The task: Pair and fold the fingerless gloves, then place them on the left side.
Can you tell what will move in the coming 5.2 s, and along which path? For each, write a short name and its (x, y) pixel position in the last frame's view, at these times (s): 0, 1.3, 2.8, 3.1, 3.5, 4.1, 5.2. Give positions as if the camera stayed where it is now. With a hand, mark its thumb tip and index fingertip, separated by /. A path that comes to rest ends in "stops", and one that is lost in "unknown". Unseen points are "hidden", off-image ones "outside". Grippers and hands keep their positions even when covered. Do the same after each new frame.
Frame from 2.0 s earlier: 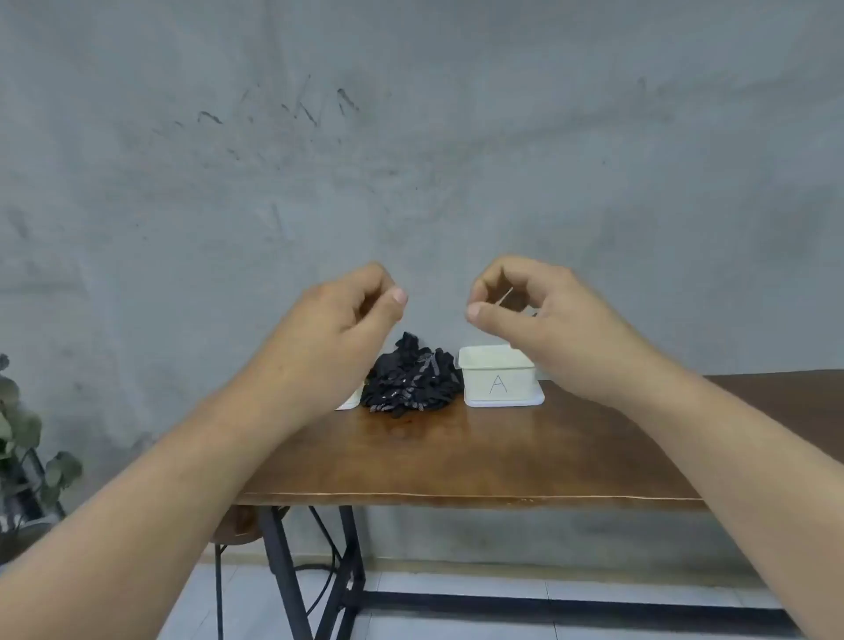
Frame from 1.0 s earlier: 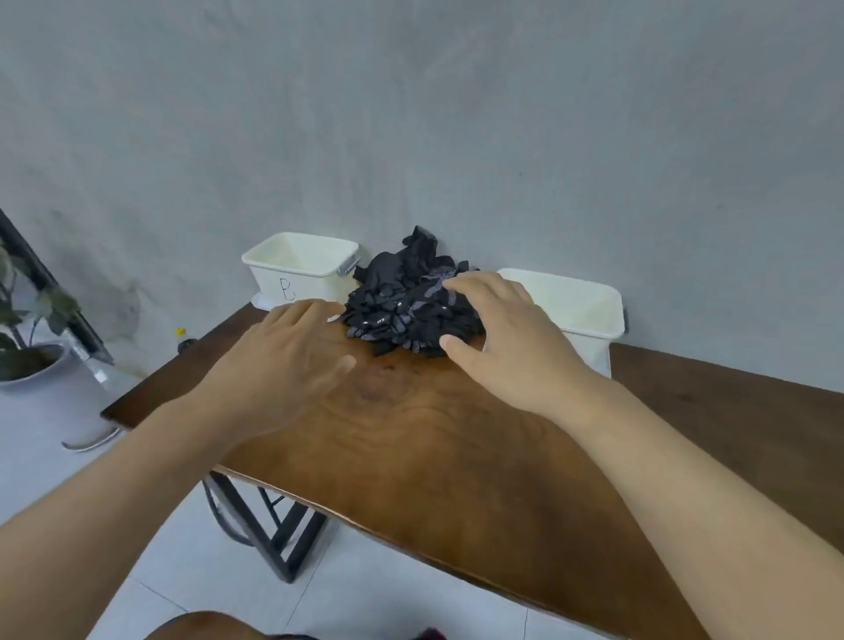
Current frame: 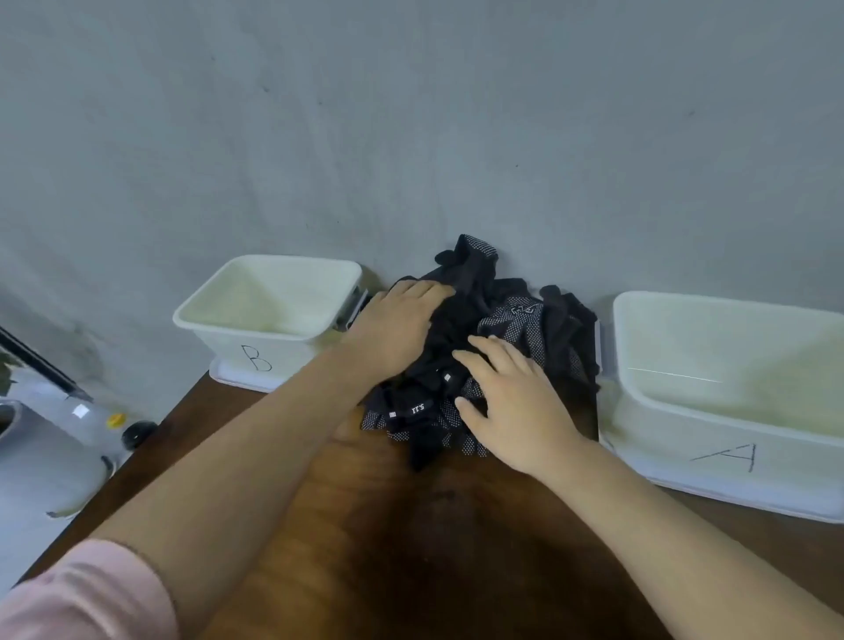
left hand: (419, 321)/(446, 294) (386, 534)/(399, 499) (370, 534)/(381, 478) (369, 536)/(380, 474) (375, 544)/(394, 498) (399, 441)/(408, 412) (402, 436)/(408, 431)
right hand: (460, 396)/(457, 349) (392, 528)/(399, 493) (406, 460)/(391, 440) (416, 454)/(401, 425) (539, 479)/(536, 439) (510, 438)/(509, 399) (527, 405)/(527, 396)

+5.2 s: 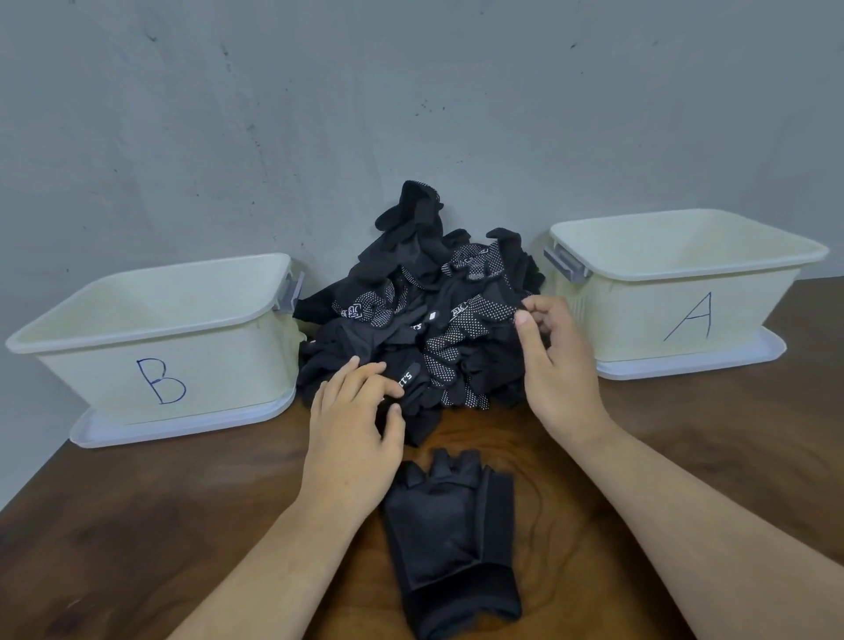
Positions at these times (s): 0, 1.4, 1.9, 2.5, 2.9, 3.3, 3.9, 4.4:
black fingerless glove: hidden hidden hidden (452, 265) (458, 246) (420, 344) (408, 450) (405, 447)
black fingerless glove: hidden (536, 333) (541, 363) (547, 401) stops
left hand: (391, 410)/(400, 397) (420, 418)/(421, 360) (412, 406)/(426, 367) (420, 414)/(430, 366) (400, 395)/(412, 370) (346, 395)/(361, 367) (351, 414)/(363, 384) (351, 413)/(372, 384)
right hand: (525, 312)/(520, 305) (575, 285)/(565, 267) (477, 322)/(449, 328) (496, 265)/(479, 230) (486, 257)/(494, 203) (466, 334)/(460, 274) (481, 439)/(447, 411) (526, 368)/(520, 354)

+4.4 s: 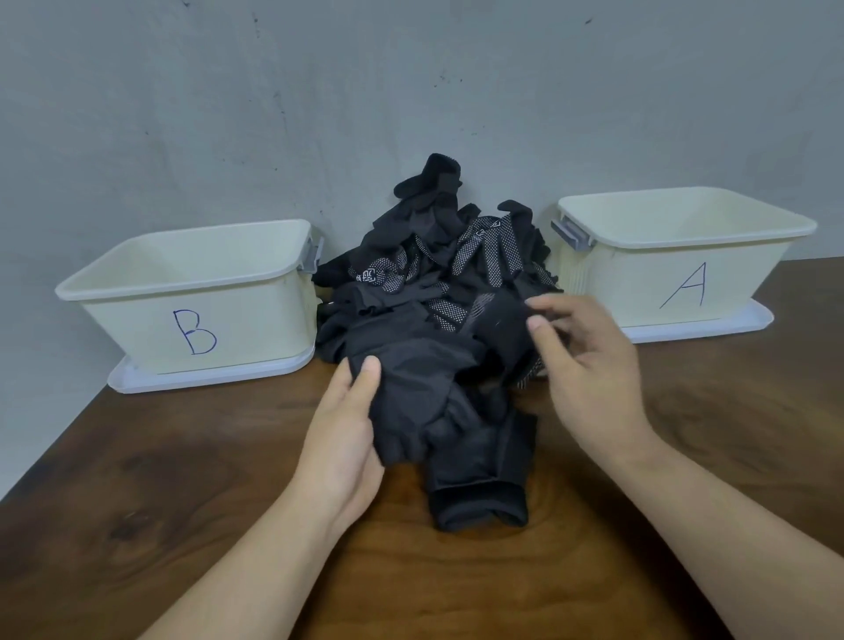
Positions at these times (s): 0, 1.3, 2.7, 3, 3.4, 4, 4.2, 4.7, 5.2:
black fingerless glove: (422, 389) (497, 352) (470, 414) (461, 465) (473, 458) (477, 446) (477, 445) (477, 458) (485, 461)
left hand: (374, 357)/(392, 334) (439, 408)/(443, 401) (367, 411)/(382, 418) (395, 433)/(401, 420) (422, 466)/(429, 409) (441, 483)/(432, 395) (446, 488)/(429, 392) (428, 484)/(435, 403) (426, 466)/(431, 430)
right hand: (533, 321)/(528, 308) (522, 320)/(512, 307) (488, 407)/(471, 388) (494, 505)/(472, 489) (545, 454)/(482, 447) (484, 479)/(456, 462) (495, 476)/(469, 450) (482, 515)/(460, 490) (563, 460)/(543, 456)

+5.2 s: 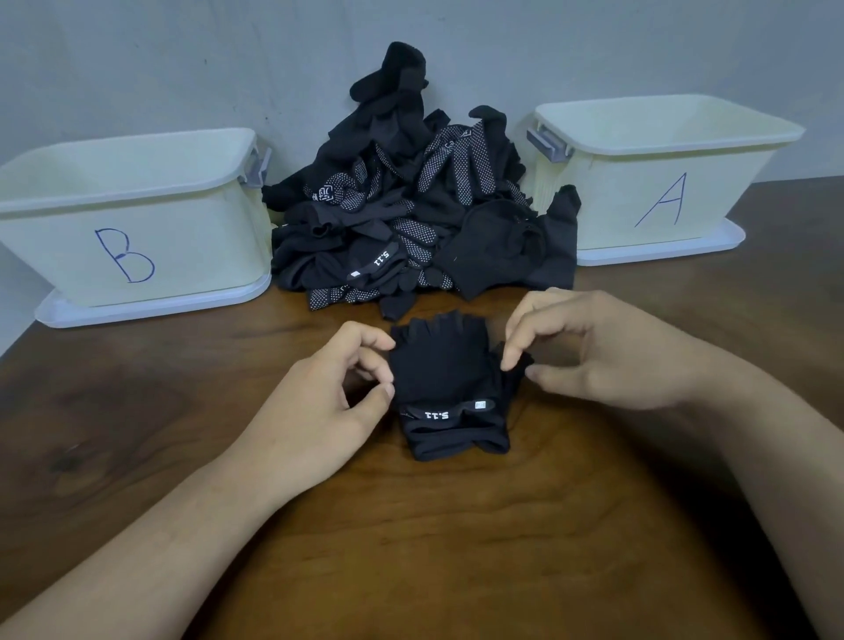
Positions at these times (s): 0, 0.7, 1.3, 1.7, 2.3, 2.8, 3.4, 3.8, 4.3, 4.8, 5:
black fingerless glove: (455, 420) (455, 420) (455, 420) (455, 420) (467, 422) (411, 441) (22, 439) outside (20, 409) (11, 406) (25, 401)
black fingerless glove: (448, 379) (452, 372) (452, 373) (450, 378) (459, 385) (418, 402) (81, 400) (34, 387) (55, 379) (38, 375) (46, 370)
left hand: (387, 386)/(392, 350) (436, 443)/(453, 351) (432, 432)/(459, 372) (445, 451)/(446, 382) (456, 382)/(453, 324) (415, 415)/(401, 343) (54, 391)/(61, 338) outside outside outside outside
right hand: (527, 375)/(507, 370) (517, 377)/(505, 377) (503, 326)/(477, 324) (462, 404)/(451, 329) (461, 408)/(454, 328) (416, 433)/(414, 348) (46, 416)/(89, 344) outside/(42, 333) (89, 404)/(54, 373) (44, 417)/(13, 385) (42, 406)/(26, 398)

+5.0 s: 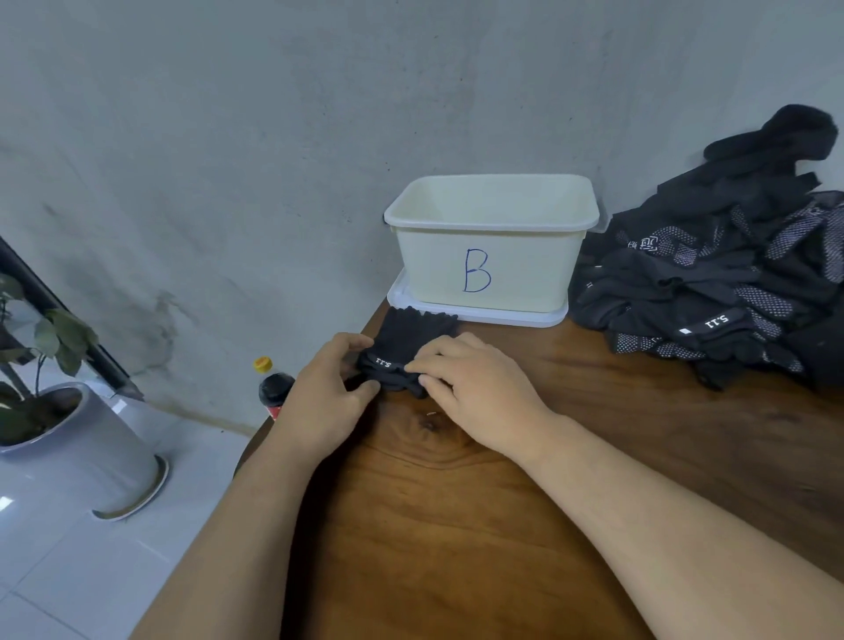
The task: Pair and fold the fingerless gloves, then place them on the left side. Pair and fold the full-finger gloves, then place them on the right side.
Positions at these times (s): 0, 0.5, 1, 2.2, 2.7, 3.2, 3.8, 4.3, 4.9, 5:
black full-finger glove with white dots: outside outside outside outside (836, 411) (779, 439) (821, 500) (806, 505) (815, 513) (815, 513)
left hand: (373, 381)/(373, 342) (355, 377)/(373, 341) (495, 411)/(513, 401) (717, 387)/(739, 382) (838, 414)/(832, 367) (749, 397)/(742, 374) (807, 437)/(763, 451) (810, 452)/(841, 449) outside/(832, 423) outside/(824, 419)
right hand: (422, 376)/(407, 365) (450, 368)/(422, 360) (641, 412)/(612, 398) outside outside (835, 378)/(830, 361) (838, 451)/(813, 456) outside outside outside

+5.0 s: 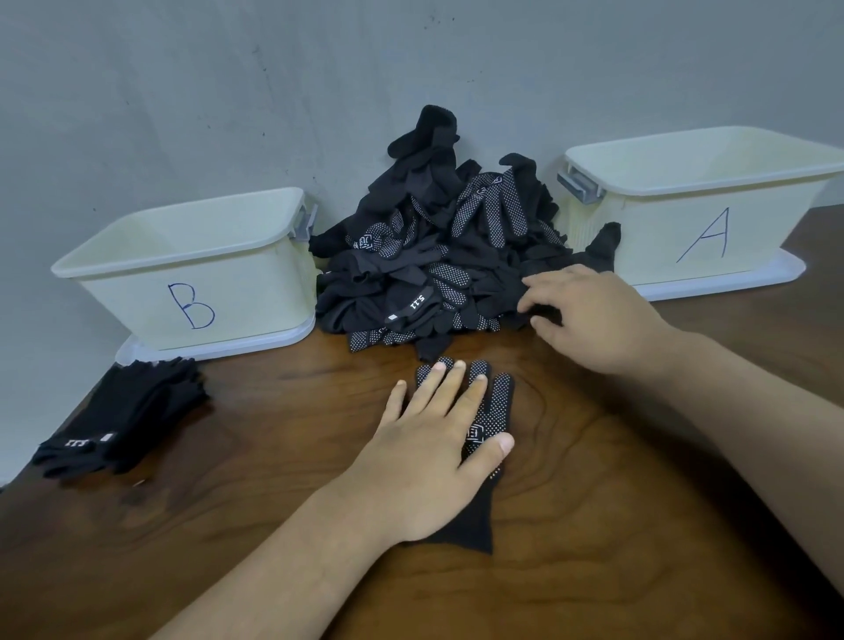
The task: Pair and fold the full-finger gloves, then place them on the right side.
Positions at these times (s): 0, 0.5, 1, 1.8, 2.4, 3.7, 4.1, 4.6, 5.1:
black full-finger glove with white dots: hidden (523, 285) (514, 265) (513, 359) (464, 340) (449, 290) (439, 325) (441, 406) (452, 423)
left hand: (505, 431)/(486, 367) (507, 433)/(486, 367) (509, 433)/(487, 366) (493, 365)/(430, 288) (442, 328)/(457, 325) (350, 323)/(363, 338) (357, 318)/(366, 355) (373, 366)/(377, 375) (407, 467)/(394, 395)
right hand: (534, 319)/(518, 311) (536, 293)/(540, 299) (557, 251)/(547, 263) (479, 348)/(457, 328) (485, 276)/(458, 222) (464, 229)/(454, 219) (454, 277)/(444, 270) (465, 427)/(459, 415) (462, 484)/(427, 453)

